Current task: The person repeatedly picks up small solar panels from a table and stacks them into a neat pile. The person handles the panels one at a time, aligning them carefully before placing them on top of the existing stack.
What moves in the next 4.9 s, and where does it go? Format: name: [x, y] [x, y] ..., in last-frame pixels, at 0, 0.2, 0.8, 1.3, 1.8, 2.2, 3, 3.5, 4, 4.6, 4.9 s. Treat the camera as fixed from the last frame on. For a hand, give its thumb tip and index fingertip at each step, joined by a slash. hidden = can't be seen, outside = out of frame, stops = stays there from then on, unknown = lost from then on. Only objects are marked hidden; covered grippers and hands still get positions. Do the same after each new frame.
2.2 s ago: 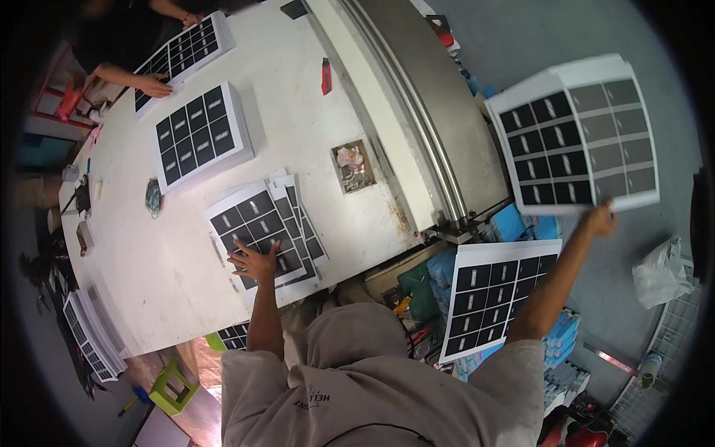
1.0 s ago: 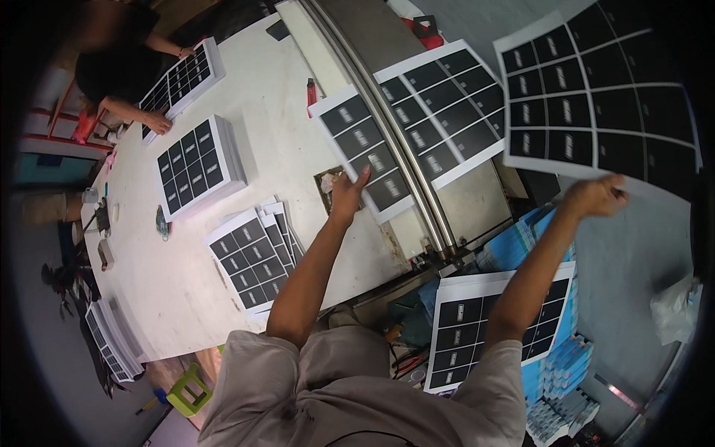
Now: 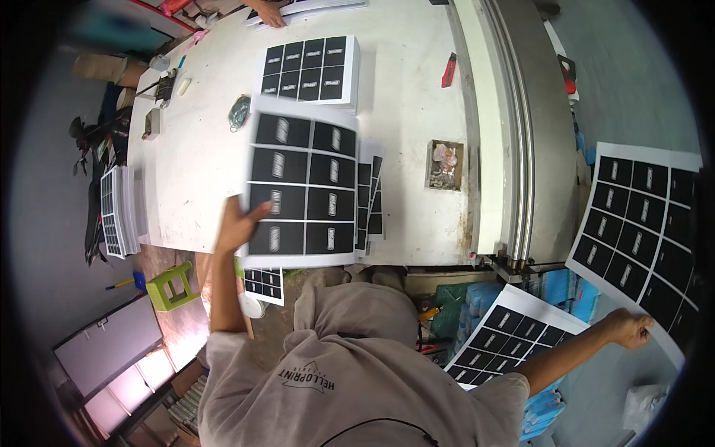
black grid printed sheet: [304, 184] [326, 193] [322, 194] [322, 194] hidden hidden hidden hidden hidden hidden hidden
black grid printed sheet: [650, 237] [646, 219] [537, 161] [418, 155] [292, 192] [316, 190] [309, 189] hidden hidden hidden hidden
black grid printed sheet: [514, 341] [514, 341] [514, 341] [514, 341] [564, 382] [625, 194] [437, 154] [281, 180] [323, 184] stops
black grid printed sheet: hidden hidden hidden hidden [526, 323] [526, 323] [526, 323] [546, 347] [617, 202] [489, 173] [404, 165]
left hand: [268, 208]/[261, 198] [310, 206]/[273, 200] [430, 179]/[418, 165] [339, 168]/[332, 163] [262, 209]/[253, 201] [337, 206]/[303, 181] [367, 162]/[353, 150] [241, 205]/[234, 194] [344, 203]/[309, 180] [419, 176]/[414, 174] [312, 176]/[311, 172]
right hand: [653, 317]/[645, 321] [658, 289]/[652, 295] [584, 273]/[588, 278] [508, 375]/[497, 395] [545, 424]/[535, 432] [631, 252]/[626, 268] [514, 373]/[499, 393] [538, 415]/[531, 425] [623, 261]/[618, 275] [521, 365]/[510, 387] [517, 367]/[500, 391]

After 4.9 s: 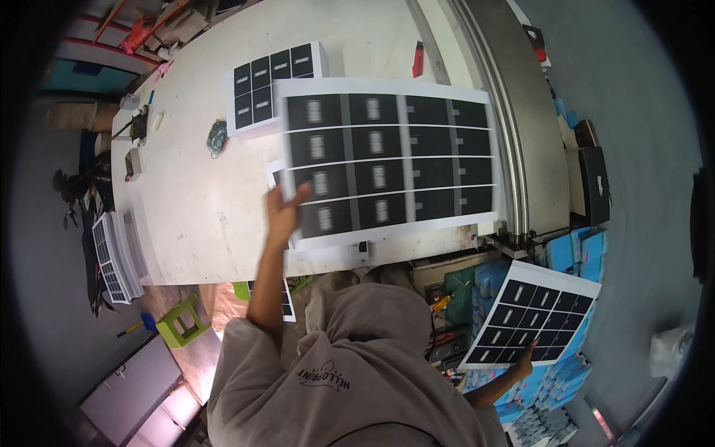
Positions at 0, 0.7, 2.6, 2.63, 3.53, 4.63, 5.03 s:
black grid printed sheet: [391, 160] [312, 199] hidden hidden hidden hidden hidden
black grid printed sheet: [533, 318] [623, 311] [314, 205] [315, 204] [315, 199] hidden hidden
black grid printed sheet: hidden [521, 325] [634, 270] [637, 251] [468, 144] [316, 200] [313, 205]
black grid printed sheet: hidden hidden [531, 327] [531, 327] [531, 327] [607, 164] [510, 147]
left hand: [303, 187]/[301, 184] [314, 216]/[274, 210] [317, 224]/[276, 215] [324, 222]/[280, 210] [392, 160]/[389, 157] [326, 212]/[283, 198] [426, 164]/[420, 163]
right hand: [535, 340]/[522, 365] [604, 362]/[595, 375] [626, 333]/[614, 338] [633, 314]/[621, 319] [530, 353]/[518, 376] [622, 218]/[618, 232] [566, 256]/[572, 260]

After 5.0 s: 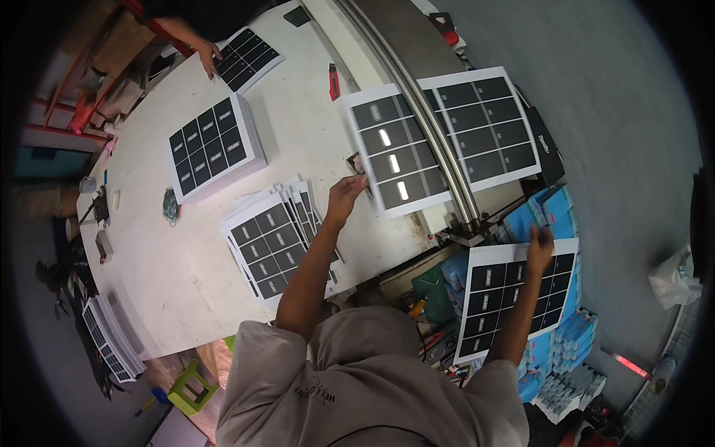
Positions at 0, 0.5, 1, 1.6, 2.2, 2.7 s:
black grid printed sheet: [441, 140] [320, 192] [266, 245] [265, 245] [265, 245] hidden
black grid printed sheet: [516, 297] [516, 297] [587, 301] [467, 130] [347, 182] [270, 241]
black grid printed sheet: hidden hidden [518, 295] [518, 295] [518, 295] [530, 305]
left hand: [363, 181]/[359, 181] [254, 238]/[246, 232] [251, 269]/[246, 268] [386, 174]/[376, 167] [278, 223]/[274, 221] [247, 263]/[244, 259]
right hand: [534, 226]/[542, 228] [528, 316]/[528, 343] [593, 351]/[589, 359] [529, 190]/[533, 190] [531, 316]/[526, 344] [550, 340]/[543, 351]

